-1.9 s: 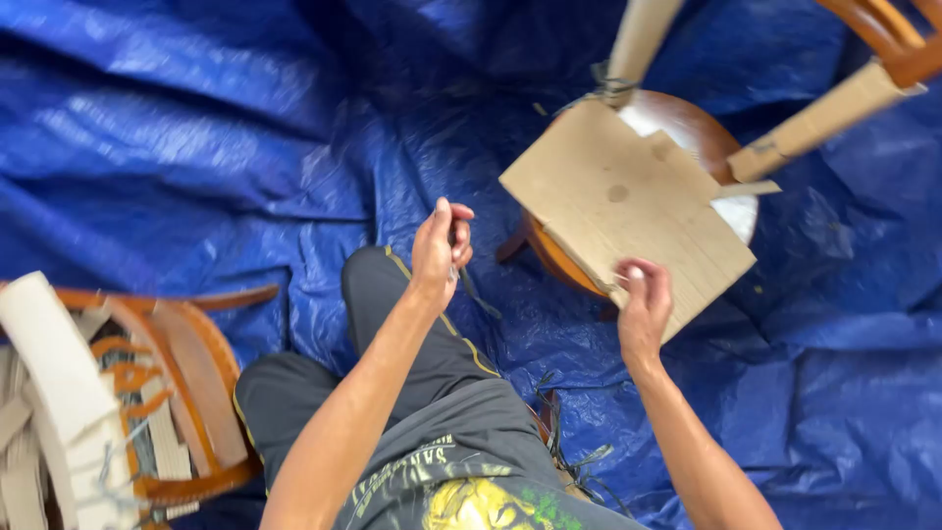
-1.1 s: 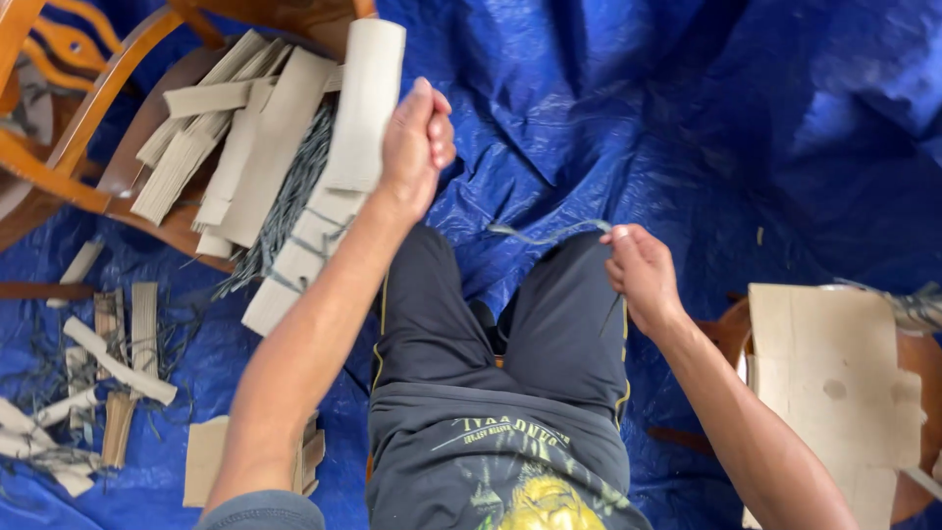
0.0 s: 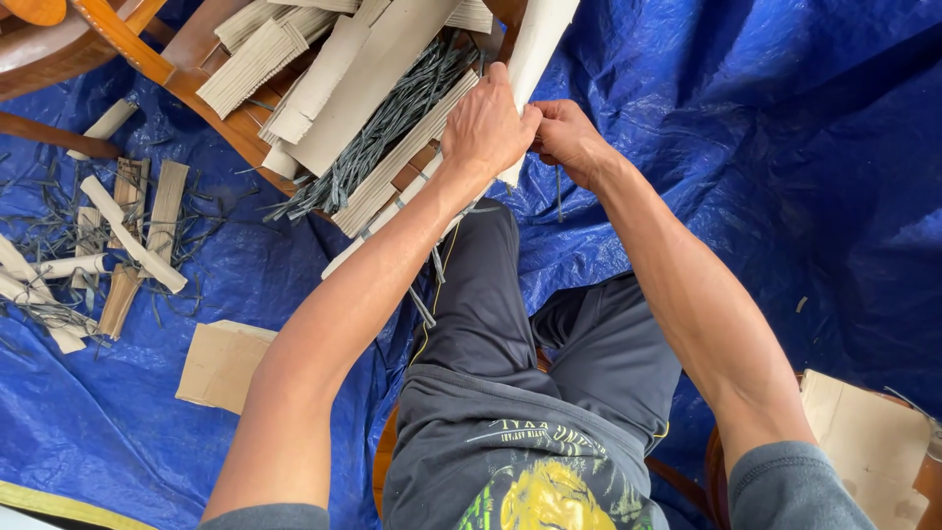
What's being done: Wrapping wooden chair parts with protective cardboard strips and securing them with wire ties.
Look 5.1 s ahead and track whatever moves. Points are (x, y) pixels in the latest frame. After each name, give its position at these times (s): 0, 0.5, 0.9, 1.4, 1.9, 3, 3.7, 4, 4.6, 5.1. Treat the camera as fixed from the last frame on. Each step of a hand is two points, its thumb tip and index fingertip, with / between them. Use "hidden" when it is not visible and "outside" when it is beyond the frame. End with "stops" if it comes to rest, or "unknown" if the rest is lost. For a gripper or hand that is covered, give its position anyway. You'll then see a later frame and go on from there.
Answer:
curved corrugated cardboard strip: (533, 62) (533, 66) (536, 69) (528, 76) (526, 73) (537, 65) (541, 55) (539, 44) (541, 31) (528, 80)
short grey tie: (556, 169) (540, 171) (545, 180) (542, 176) (547, 177) (531, 87) (525, 89) (522, 67) (520, 31) (549, 45)
left hand: (528, 104)/(499, 86) (534, 109)/(499, 79) (538, 110)/(504, 83) (492, 74)/(484, 93) (493, 70)/(472, 84) (528, 89)/(499, 67) (515, 88)/(507, 71) (511, 77)/(514, 68) (513, 70)/(530, 50) (564, 10)/outside
right hand: (517, 123)/(514, 137) (515, 119)/(507, 123) (535, 79)/(535, 118) (524, 79)/(516, 122) (521, 77)/(513, 116) (539, 86)/(565, 92) (550, 83)/(527, 81) (528, 67)/(523, 71) (530, 53)/(524, 51) (520, 65)/(523, 78)

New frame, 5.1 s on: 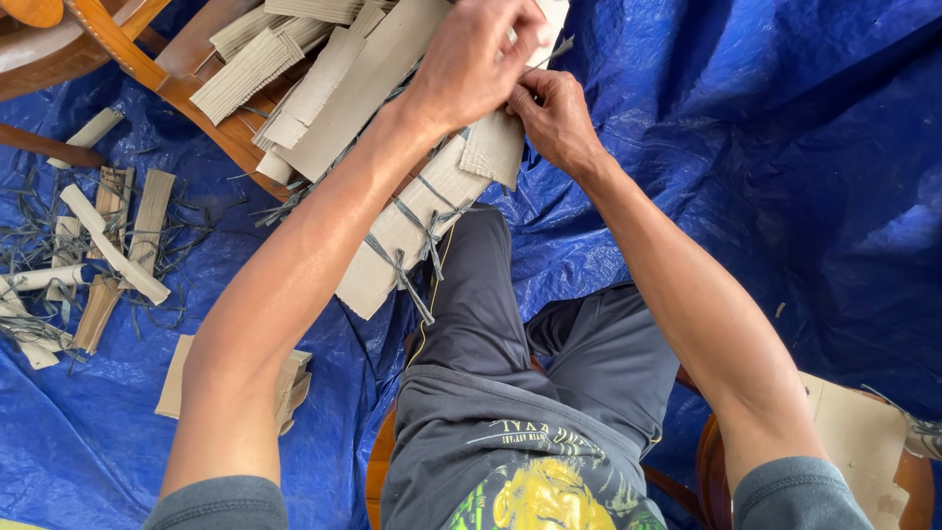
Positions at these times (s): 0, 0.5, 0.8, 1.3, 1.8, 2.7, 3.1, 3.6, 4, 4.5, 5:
curved corrugated cardboard strip: (515, 96) (514, 84) (513, 84) (522, 83) (523, 100) (530, 76) (526, 81) (527, 77) (532, 76) (522, 77) (519, 77)
short grey tie: (530, 71) (523, 76) (521, 77) (519, 77) (611, 170) hidden hidden hidden hidden hidden hidden
grey plastic tie: hidden hidden hidden hidden hidden hidden hidden (367, 76) (366, 84) (440, 24) (462, 2)
grey plastic tie: hidden hidden hidden hidden hidden hidden hidden (361, 80) (356, 85) (428, 17) outside
left hand: (544, 39)/(551, 24) (499, 115)/(505, 77) (499, 115)/(490, 98) (505, 105)/(487, 94) (500, 114)/(488, 82) (413, 90)/(412, 79) (402, 151)/(388, 142) (367, 82)/(371, 91) (340, 14)/(357, 32) (440, 59)/(455, 69) (450, 80)/(453, 81)
right hand: (502, 89)/(504, 101) (506, 82)/(492, 93) (504, 82)/(490, 93) (507, 95)/(501, 88) (667, 175)/(660, 172) (471, 62)/(473, 63) (475, 64)/(475, 68) (470, 62)/(472, 65) (476, 65)/(478, 69) (472, 62)/(476, 60) (469, 83)/(464, 76)

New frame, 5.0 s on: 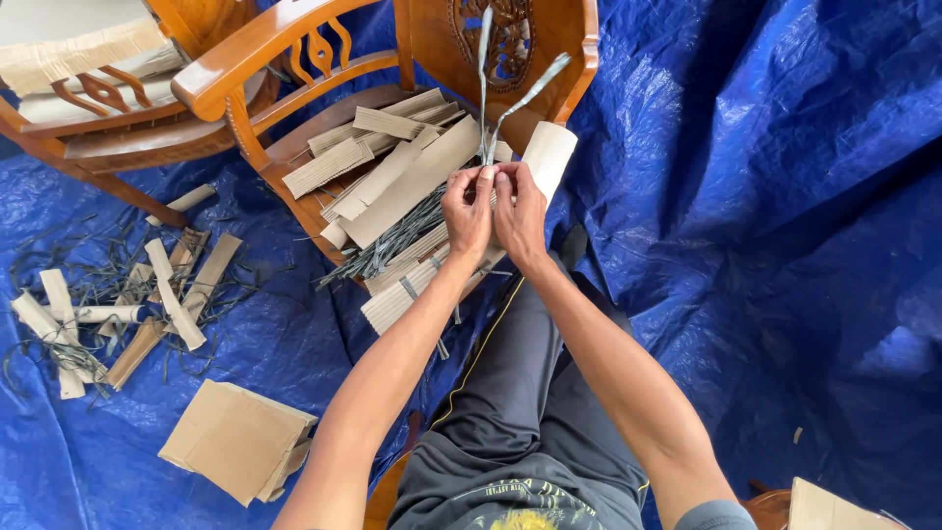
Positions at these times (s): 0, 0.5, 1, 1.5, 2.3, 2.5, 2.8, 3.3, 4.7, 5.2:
grey plastic tie: (503, 121) (516, 140) (555, 149) (656, 175) (591, 249) (566, 286) (560, 264) (553, 254) (567, 255) (526, 202)
grey plastic tie: (483, 103) (500, 134) (477, 151) (418, 180) stops
left hand: (487, 170)/(489, 173) (502, 170)/(501, 173) (481, 169)/(483, 170) (532, 204)/(498, 161) (536, 208)/(518, 192) (536, 207)/(518, 190) (537, 208)/(517, 191) (540, 218)/(519, 192) (518, 192)/(502, 194) (523, 189)/(510, 187)
right hand: (502, 173)/(499, 168) (511, 180)/(504, 176) (536, 165)/(524, 173) (674, 164)/(662, 163) (598, 247)/(597, 240) (545, 229)/(542, 226) (538, 214)/(528, 220) (534, 193)/(537, 217) (528, 198)/(553, 223) (530, 197)/(551, 212)

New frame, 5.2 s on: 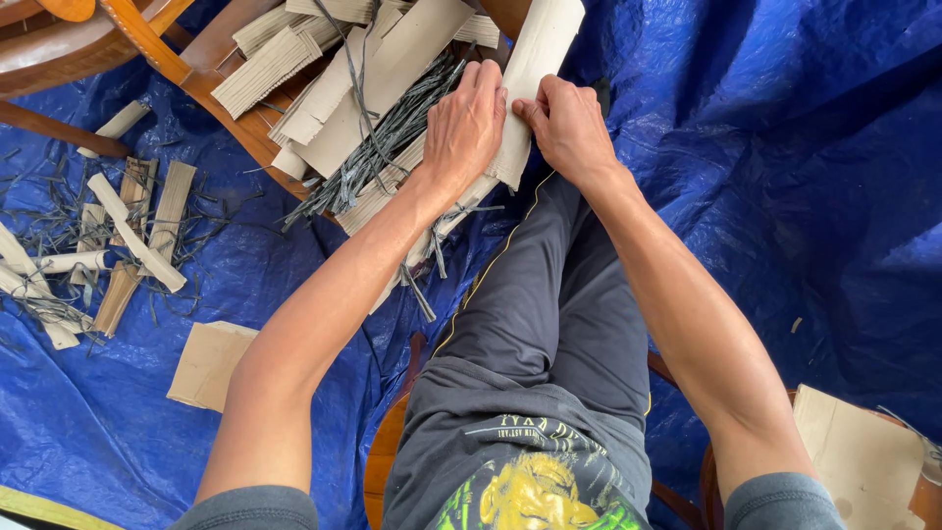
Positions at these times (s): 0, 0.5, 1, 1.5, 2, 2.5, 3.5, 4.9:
grey plastic tie: (512, 106) (537, 113) (518, 55) (535, 72) (533, 92) (512, 113) (518, 96) (504, 101)
left hand: (507, 88)/(488, 87) (503, 91)/(492, 93) (520, 96)/(503, 92) (547, 86)/(521, 85) (499, 117)/(503, 104) (501, 94)/(498, 120) (486, 53)/(502, 62) (461, 61)/(462, 71)
right hand: (516, 99)/(545, 116) (537, 100)/(513, 98) (515, 92)/(518, 85) (513, 106)/(512, 114) (521, 100)/(504, 107) (510, 116)/(518, 104) (534, 96)/(531, 100) (546, 77)/(535, 86)

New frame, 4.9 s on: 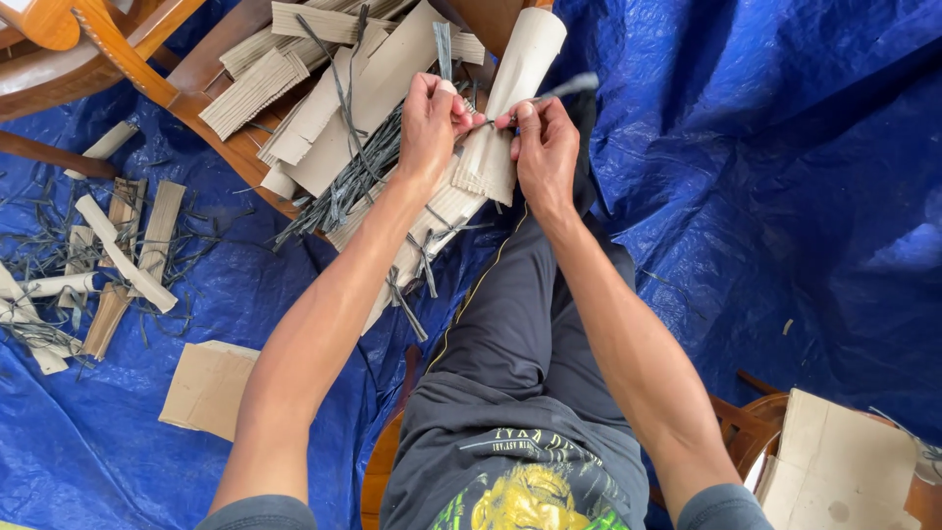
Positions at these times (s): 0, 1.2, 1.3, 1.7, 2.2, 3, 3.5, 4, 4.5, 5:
curved corrugated cardboard strip: (509, 103) (523, 95) stops
grey plastic tie: (493, 122) (515, 102) (516, 106) (512, 111) (508, 108) (512, 117) (521, 119) (523, 117) (525, 125) (538, 121)
left hand: (450, 85)/(452, 94) (502, 110)/(502, 100) (504, 113)/(508, 102) (506, 119)/(500, 109) (504, 113)/(499, 102) (512, 131)/(501, 127) (515, 141)/(501, 136) (512, 129)/(497, 127) (505, 134)/(493, 135) (466, 88)/(458, 99)
right hand: (534, 99)/(523, 109) (514, 99)/(518, 112) (517, 100)/(517, 104) (519, 99)/(527, 105) (520, 111)/(524, 108) (519, 104)/(519, 121) (540, 103)/(544, 109) (553, 92)/(548, 90) (563, 102)/(549, 117) (557, 194)/(548, 205)

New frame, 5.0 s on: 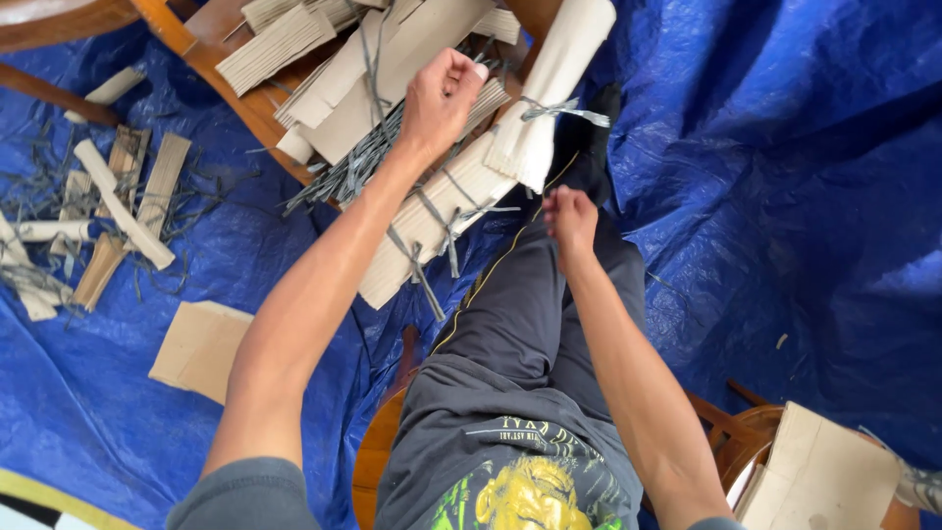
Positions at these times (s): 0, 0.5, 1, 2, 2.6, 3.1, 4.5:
grey plastic tie: (374, 81) (372, 90) (361, 62) (376, 50) (461, 77) (466, 80) (497, 50)
left hand: (483, 68)/(474, 79) (389, 113)/(387, 104) (394, 93)/(380, 77) (460, 73)/(471, 66) (515, 113)/(508, 117) (521, 112)/(514, 118) (528, 73)/(530, 91)
right hand: (562, 187)/(552, 197) (510, 226)/(514, 232) (511, 232)/(524, 240) (520, 235)/(526, 235) (516, 239)/(525, 244) (521, 238)/(529, 245) (530, 126)/(535, 106)

